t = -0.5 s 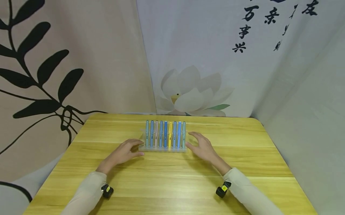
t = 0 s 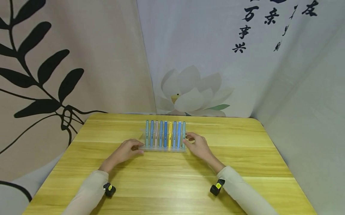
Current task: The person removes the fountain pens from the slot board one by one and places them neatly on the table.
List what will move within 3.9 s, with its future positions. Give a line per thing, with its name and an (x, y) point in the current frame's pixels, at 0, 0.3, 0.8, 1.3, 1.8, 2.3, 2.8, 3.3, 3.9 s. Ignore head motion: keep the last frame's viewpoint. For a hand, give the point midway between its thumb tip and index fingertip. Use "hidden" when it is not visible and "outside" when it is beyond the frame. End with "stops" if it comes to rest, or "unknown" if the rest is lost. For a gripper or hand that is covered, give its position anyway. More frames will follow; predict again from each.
pale green fountain pen: (184, 135) (183, 135) (183, 135) (184, 133) (188, 133) (194, 133) (201, 135) (206, 138) (208, 141)
right hand: (181, 137) (180, 137) (180, 137) (181, 134) (185, 133) (191, 134) (198, 135) (203, 137) (206, 141)

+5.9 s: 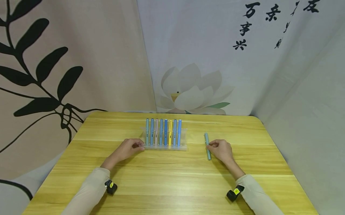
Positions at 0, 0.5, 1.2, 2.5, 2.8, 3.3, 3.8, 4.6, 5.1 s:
bright blue fountain pen: (180, 133) (180, 133) (180, 133) (179, 133) (179, 133) (179, 132) (180, 131) (188, 130) (196, 131)
right hand: (205, 145) (203, 140) (189, 136) (175, 137) (175, 137) (175, 136) (177, 134) (184, 133) (191, 133)

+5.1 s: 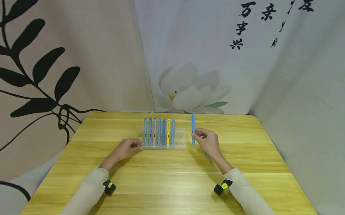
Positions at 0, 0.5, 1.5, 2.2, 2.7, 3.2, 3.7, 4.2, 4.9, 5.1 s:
bright blue fountain pen: (194, 130) (201, 130) (211, 135) (211, 141) (211, 143) (210, 144) stops
right hand: (189, 132) (197, 132) (207, 138) (208, 142) (208, 143) (208, 145) (208, 145) (207, 145) (204, 137) (198, 135)

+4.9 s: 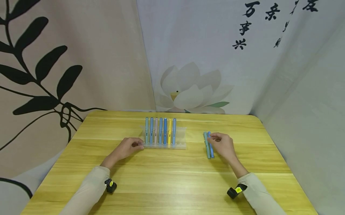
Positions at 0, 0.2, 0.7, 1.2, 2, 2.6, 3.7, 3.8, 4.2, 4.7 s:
grey-blue fountain pen: (174, 131) (174, 131) (174, 131) (174, 131) (174, 131) (174, 132) (185, 130) (187, 130) (194, 131) (201, 132)
right hand: (205, 137) (199, 135) (187, 134) (178, 134) (171, 135) (171, 135) (182, 132) (184, 132) (190, 133) (198, 134)

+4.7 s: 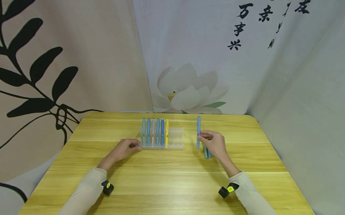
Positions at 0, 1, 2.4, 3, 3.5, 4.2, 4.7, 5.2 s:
grey-blue fountain pen: (198, 133) (212, 135) (214, 142) (213, 143) stops
right hand: (195, 134) (209, 137) (211, 144) (210, 144) (209, 145) (205, 136) (190, 133) (174, 135)

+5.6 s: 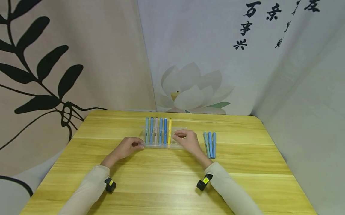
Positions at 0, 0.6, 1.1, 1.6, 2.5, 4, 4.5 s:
yellow fountain pen: (170, 132) (170, 132) (170, 132) (170, 129) (182, 126) (215, 133) (220, 138)
right hand: (170, 135) (165, 136) (165, 136) (166, 133) (178, 129) (210, 136) (216, 140)

